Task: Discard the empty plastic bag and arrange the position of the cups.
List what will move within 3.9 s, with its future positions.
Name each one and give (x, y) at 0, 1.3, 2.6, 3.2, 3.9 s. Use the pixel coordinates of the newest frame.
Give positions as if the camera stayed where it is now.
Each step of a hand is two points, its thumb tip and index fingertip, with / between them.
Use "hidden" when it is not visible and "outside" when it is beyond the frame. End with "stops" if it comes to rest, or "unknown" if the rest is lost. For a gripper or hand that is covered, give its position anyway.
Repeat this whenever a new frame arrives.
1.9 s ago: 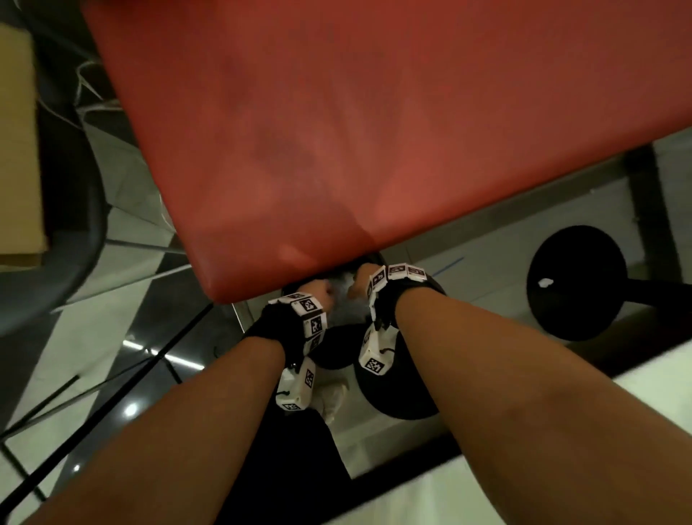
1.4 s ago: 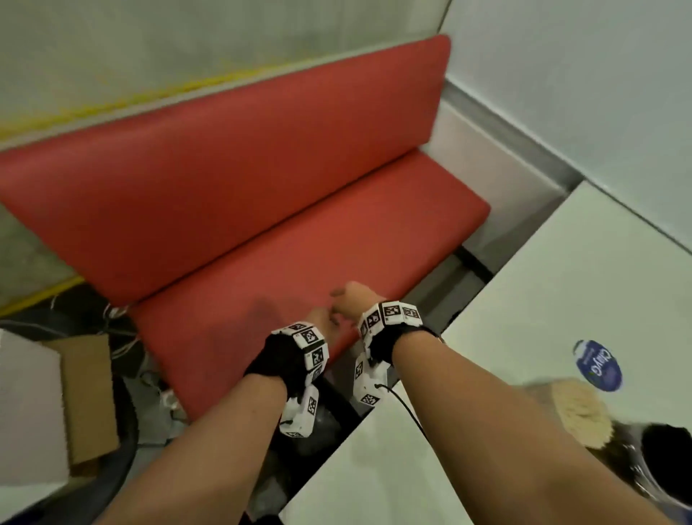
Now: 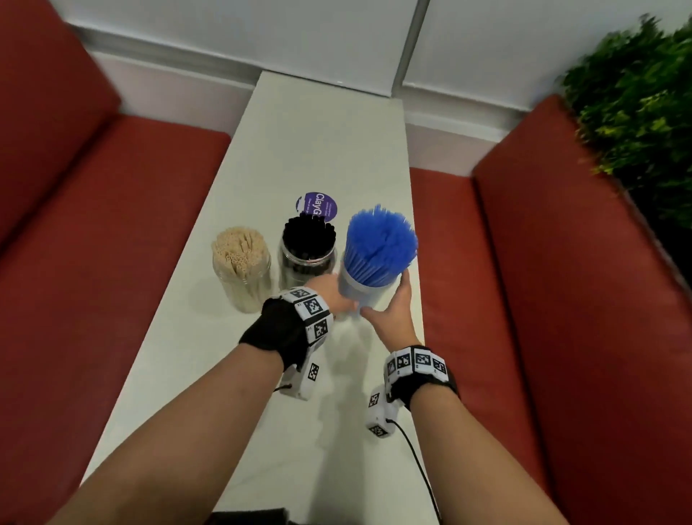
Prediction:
cup of blue straws: (375, 255) (386, 204) (377, 187) stops
left hand: (356, 305)/(346, 310) (374, 229)/(364, 210) (402, 203)/(359, 171) (402, 212)/(356, 175) (406, 198)/(355, 167)
right hand: (357, 304)/(387, 261) (371, 226)/(400, 202) (380, 161)/(436, 124) (383, 152)/(390, 128) (422, 143)/(431, 128)

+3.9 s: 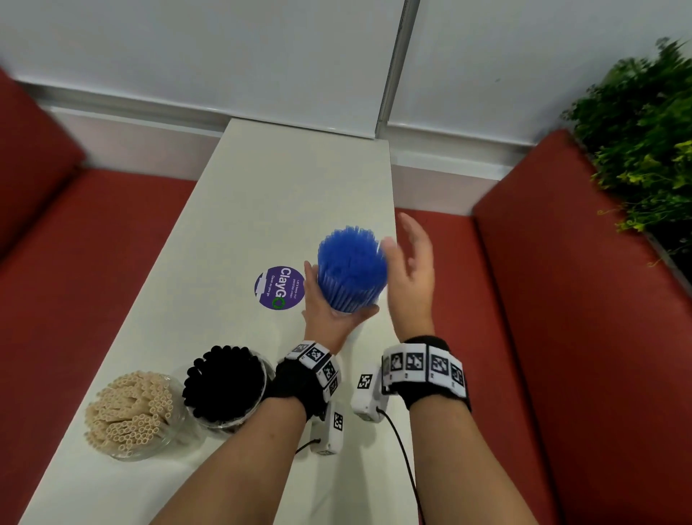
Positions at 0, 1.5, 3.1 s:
jar of black straws: (227, 389) (227, 389) (230, 406)
left hand: (377, 303)/(310, 259) (311, 230)/(303, 223) (211, 489)/(202, 439)
right hand: (389, 242)/(401, 219) (371, 254)/(410, 222) (201, 497)/(269, 401)

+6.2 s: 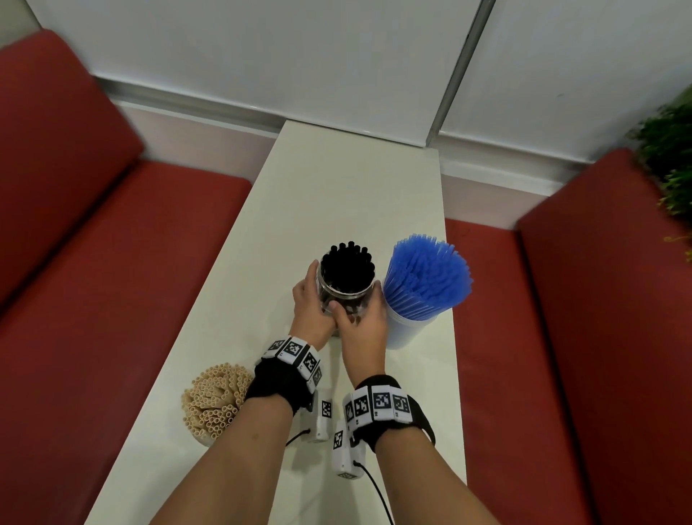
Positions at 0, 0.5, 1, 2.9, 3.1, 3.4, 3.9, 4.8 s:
jar of beige straws: (216, 403) (216, 403) (216, 403) (255, 268) (261, 264) (266, 266) (266, 265) (258, 269)
right hand: (334, 302)/(369, 277) (348, 316)/(382, 293) (318, 432)/(318, 395) (232, 260)/(248, 229) (242, 252)/(248, 247) (223, 262)/(260, 216) (234, 246)/(254, 216) (238, 265)/(250, 245)

